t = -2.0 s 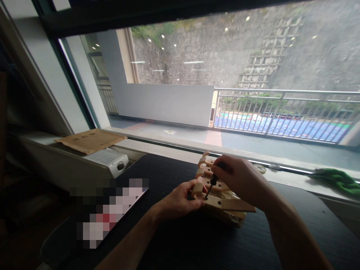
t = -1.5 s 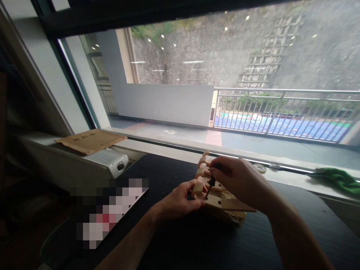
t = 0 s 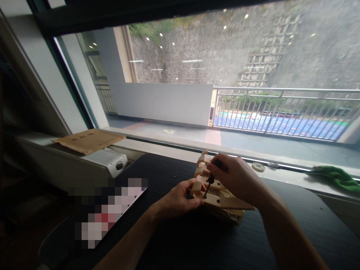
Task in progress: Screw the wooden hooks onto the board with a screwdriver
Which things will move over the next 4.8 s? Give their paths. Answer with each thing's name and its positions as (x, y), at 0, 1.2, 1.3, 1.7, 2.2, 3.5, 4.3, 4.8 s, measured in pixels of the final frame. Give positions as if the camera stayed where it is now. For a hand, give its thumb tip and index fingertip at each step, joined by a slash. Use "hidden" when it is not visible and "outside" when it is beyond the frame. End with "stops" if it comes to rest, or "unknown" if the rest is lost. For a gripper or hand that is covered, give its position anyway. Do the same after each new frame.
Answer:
right hand: (210, 166)/(212, 172) (211, 168)/(212, 175) (211, 166)/(213, 174) (212, 168)/(211, 172) (212, 164)/(217, 173) (209, 173)/(210, 178) (209, 169)/(211, 175) (210, 166)/(216, 175)

